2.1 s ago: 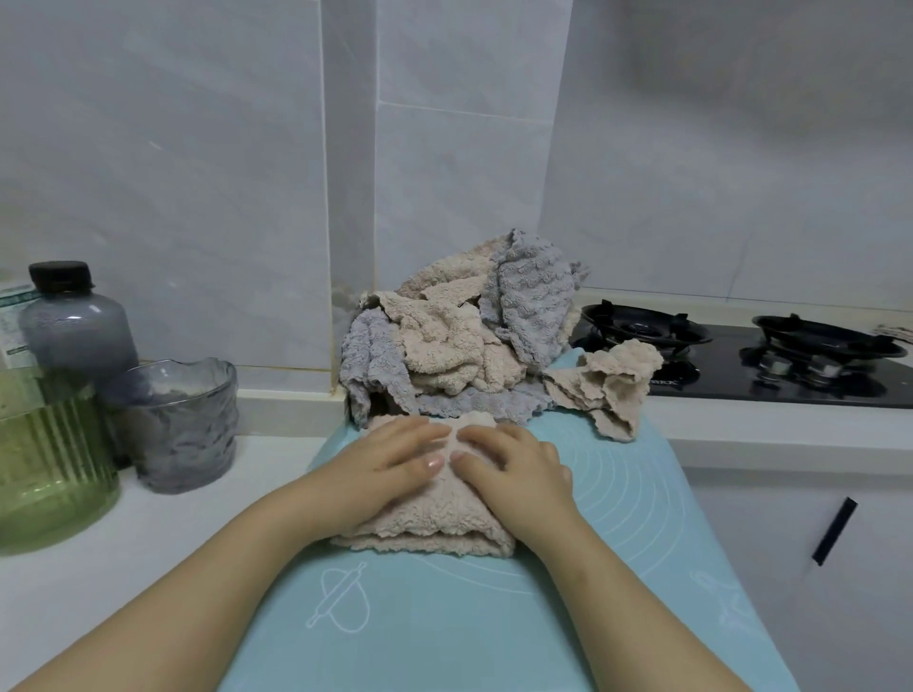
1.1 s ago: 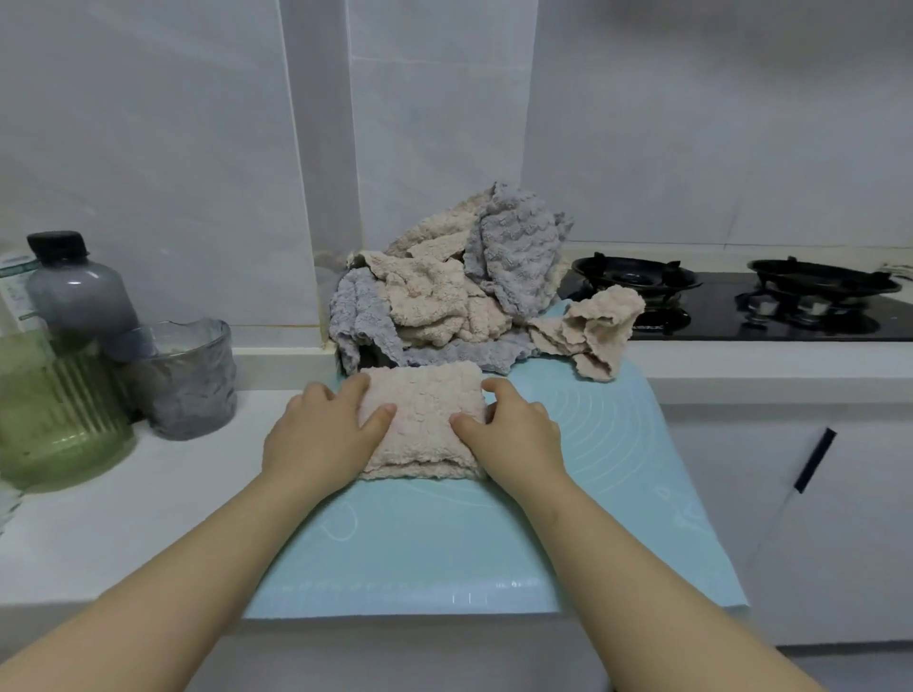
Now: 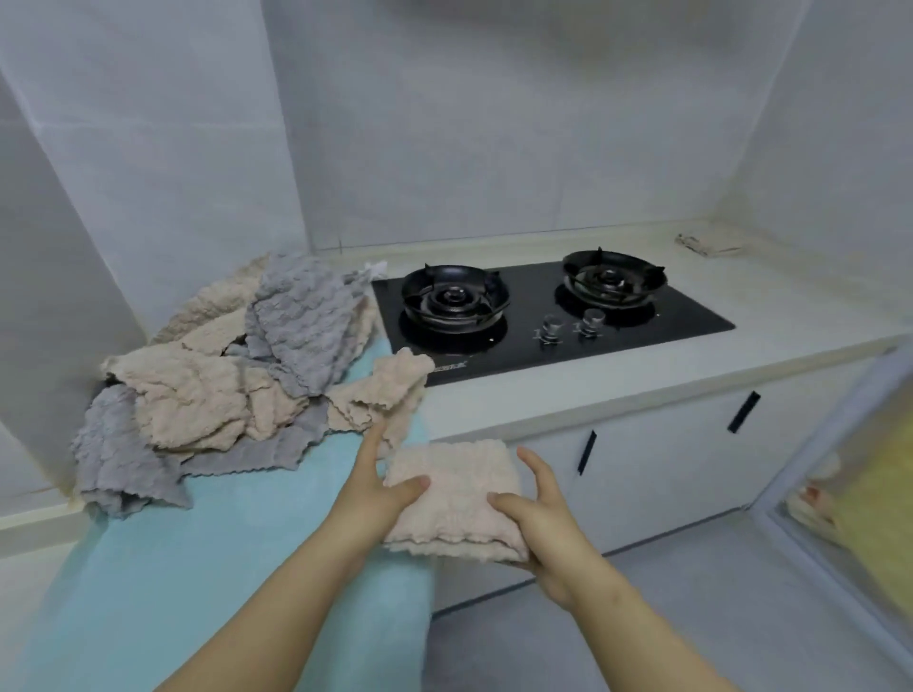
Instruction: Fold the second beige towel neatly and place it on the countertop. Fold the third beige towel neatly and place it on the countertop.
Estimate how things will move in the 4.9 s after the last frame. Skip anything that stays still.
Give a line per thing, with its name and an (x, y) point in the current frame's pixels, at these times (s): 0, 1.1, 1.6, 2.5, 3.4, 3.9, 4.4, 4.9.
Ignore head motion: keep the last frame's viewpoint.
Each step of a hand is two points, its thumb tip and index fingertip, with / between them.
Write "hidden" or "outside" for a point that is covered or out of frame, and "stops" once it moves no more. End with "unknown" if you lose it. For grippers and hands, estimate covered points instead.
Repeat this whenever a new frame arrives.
beige towel: (454, 498) (761, 307) (731, 273) (667, 245) (688, 247) stops
left hand: (430, 474)/(398, 421) (741, 291)/(744, 280) (718, 274)/(714, 261) (659, 252)/(646, 241) (659, 264)/(660, 256) (647, 444)/(642, 431) (509, 530)/(507, 513) (296, 473)/(301, 459)
right hand: (486, 497)/(504, 448) (786, 310)/(790, 298) (756, 273)/(747, 268) (686, 256)/(681, 244) (669, 262)/(665, 258) (645, 426)/(644, 427) (504, 473)/(496, 478) (347, 408)/(338, 408)

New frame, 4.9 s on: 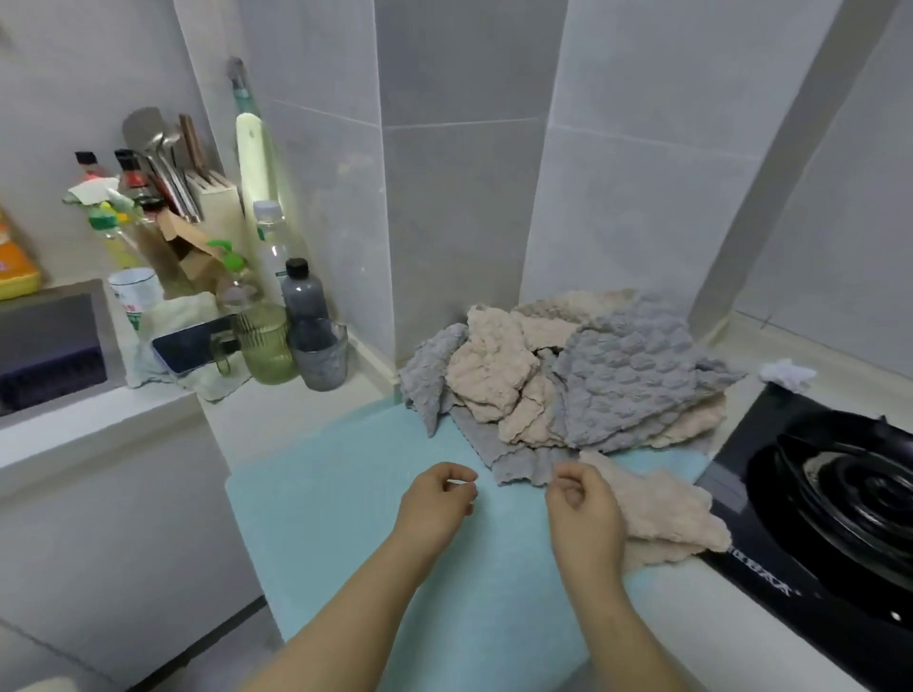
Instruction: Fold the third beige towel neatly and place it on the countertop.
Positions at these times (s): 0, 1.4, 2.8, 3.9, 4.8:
beige towel: (656, 514) (458, 477) (409, 483) (440, 509) (436, 512)
left hand: (468, 485)/(481, 479) (426, 453)/(418, 459) (367, 399)/(360, 426) (413, 389)/(417, 385) (410, 382)/(411, 383)
right hand: (556, 481)/(549, 472) (415, 487)/(393, 486) (431, 444)/(412, 472) (496, 499)/(503, 492) (504, 519)/(505, 520)

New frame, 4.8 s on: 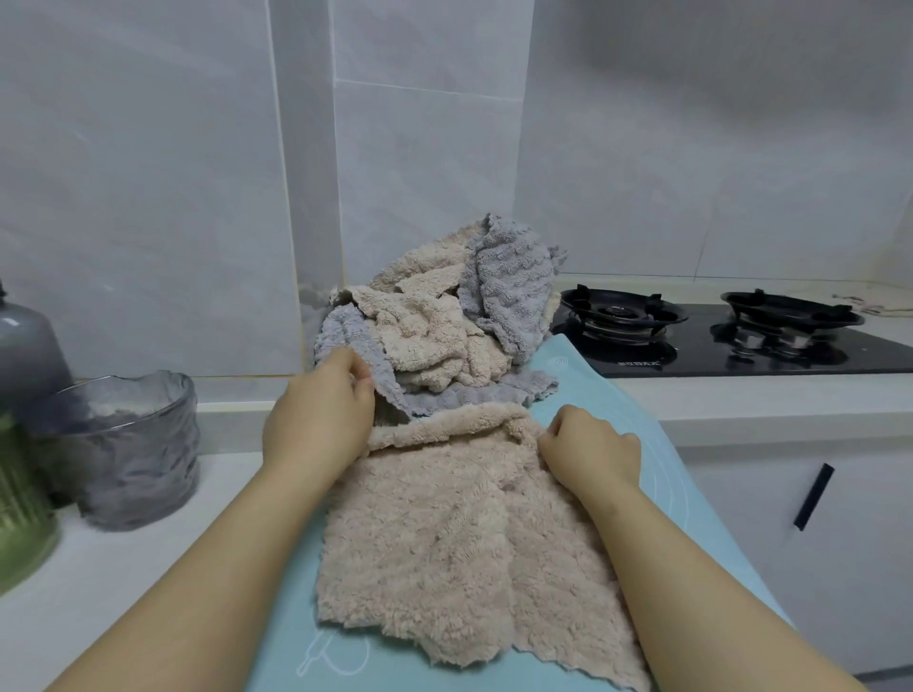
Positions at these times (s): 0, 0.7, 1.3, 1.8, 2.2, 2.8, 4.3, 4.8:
beige towel: (464, 528) (476, 519) (475, 513) (470, 498) (463, 490) (470, 492) (518, 654) (524, 551)
left hand: (369, 370)/(365, 375) (385, 426)/(378, 415) (380, 416)/(377, 392) (363, 346)/(357, 356) (367, 347)/(358, 362) (424, 416)/(428, 407) outside (349, 451)/(327, 472)
right hand: (560, 431)/(556, 435) (585, 381)/(586, 386) (586, 384)/(587, 387) (587, 372)/(586, 375) (535, 410)/(539, 372) (529, 420)/(525, 428) (805, 675)/outside (704, 481)/(690, 458)

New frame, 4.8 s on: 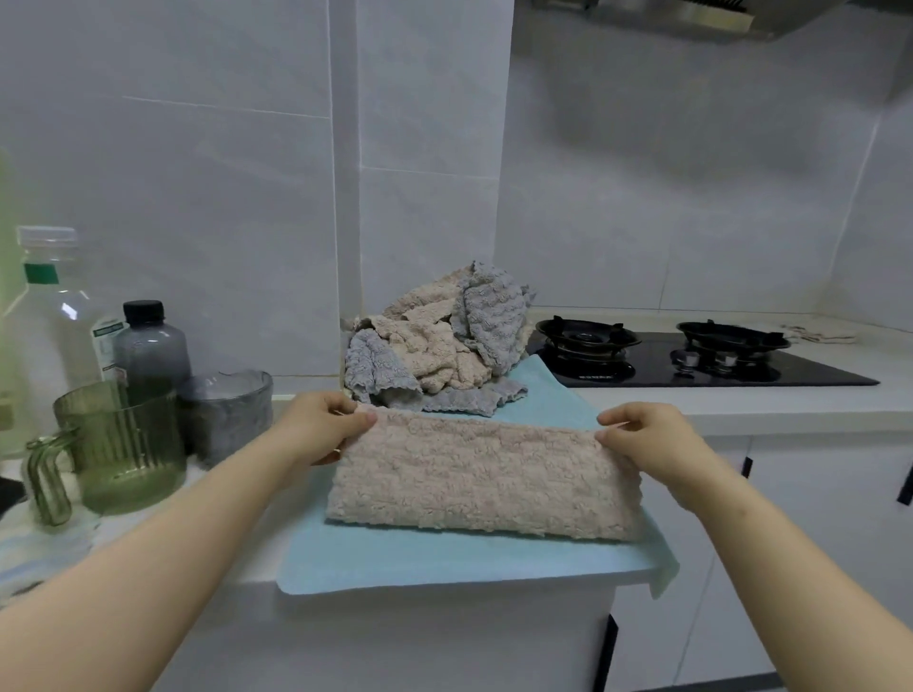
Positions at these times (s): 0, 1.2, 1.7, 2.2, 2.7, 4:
beige towel: (485, 475) (463, 462) (460, 462) (459, 461) (458, 452) (470, 453)
left hand: (377, 415)/(364, 426) (365, 411)/(382, 409) (369, 406)/(374, 413) (367, 405)/(373, 412) (367, 403)/(371, 408) (463, 480)/(467, 444)
right hand: (596, 432)/(592, 421) (544, 406)/(540, 401) (555, 424)/(554, 415) (556, 421)/(557, 421) (548, 386)/(552, 396) (533, 435)/(562, 452)

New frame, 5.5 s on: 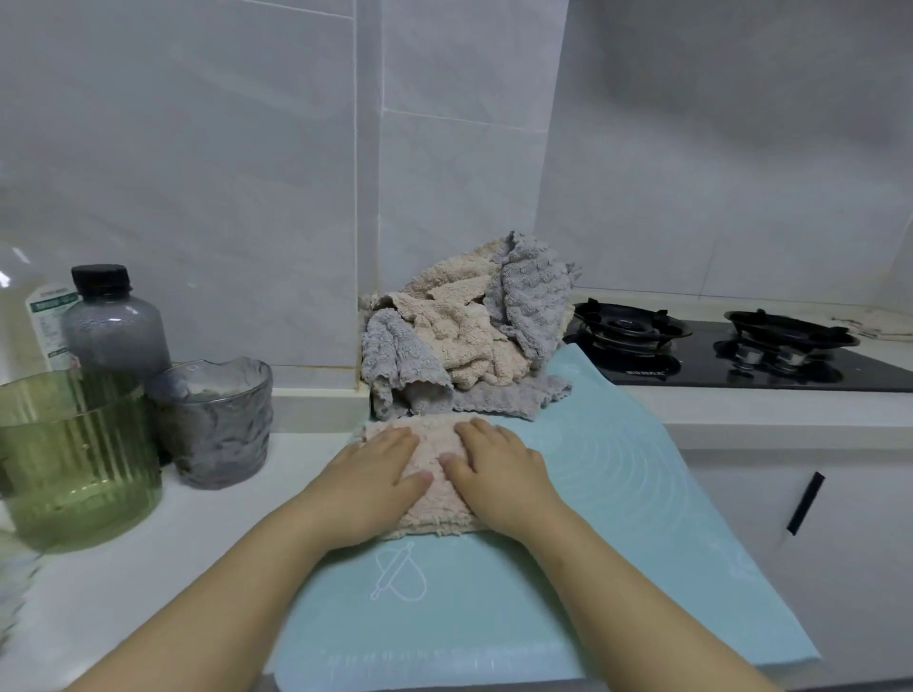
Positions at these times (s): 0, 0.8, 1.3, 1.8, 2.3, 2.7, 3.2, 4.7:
beige towel: (432, 474) (456, 474) (465, 394) (455, 393) (639, 329) outside outside outside
left hand: (427, 465)/(417, 423) (424, 470)/(419, 427) (440, 461)/(416, 425) (422, 489)/(359, 445) (549, 412)/(549, 386) (885, 409)/(880, 393) outside outside
right hand: (443, 447)/(452, 421) (463, 466)/(468, 456) (471, 469)/(468, 544) (483, 483)/(505, 457) (614, 432)/(611, 423) outside outside outside

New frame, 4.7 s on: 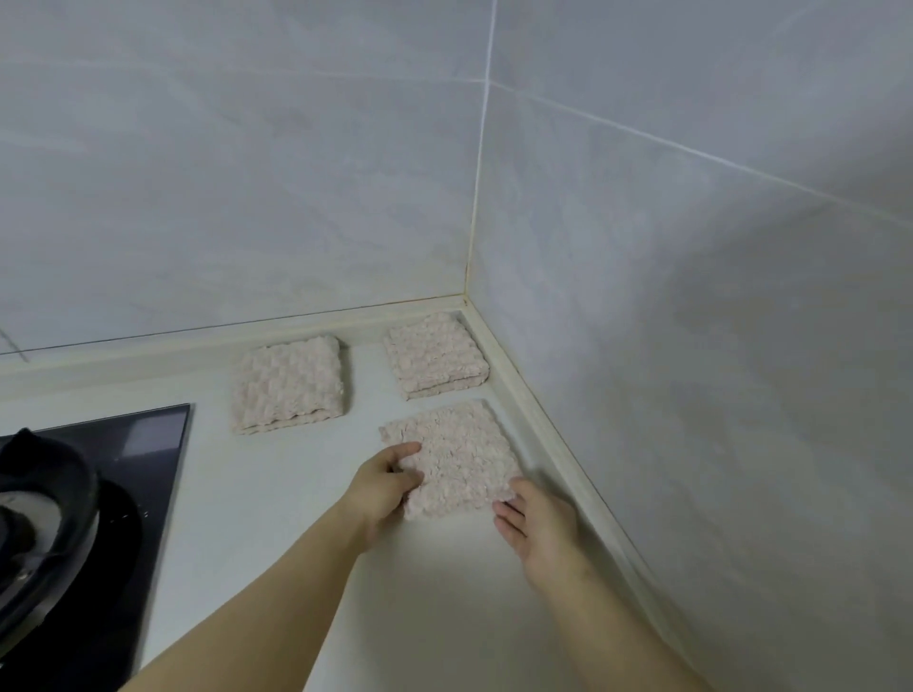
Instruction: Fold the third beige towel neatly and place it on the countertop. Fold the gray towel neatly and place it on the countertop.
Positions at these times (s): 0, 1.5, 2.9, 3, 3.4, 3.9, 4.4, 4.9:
beige towel: (451, 457) (405, 523) hidden hidden hidden hidden hidden hidden
left hand: (419, 479)/(422, 453) outside unknown
right hand: (508, 485)/(506, 488) outside unknown

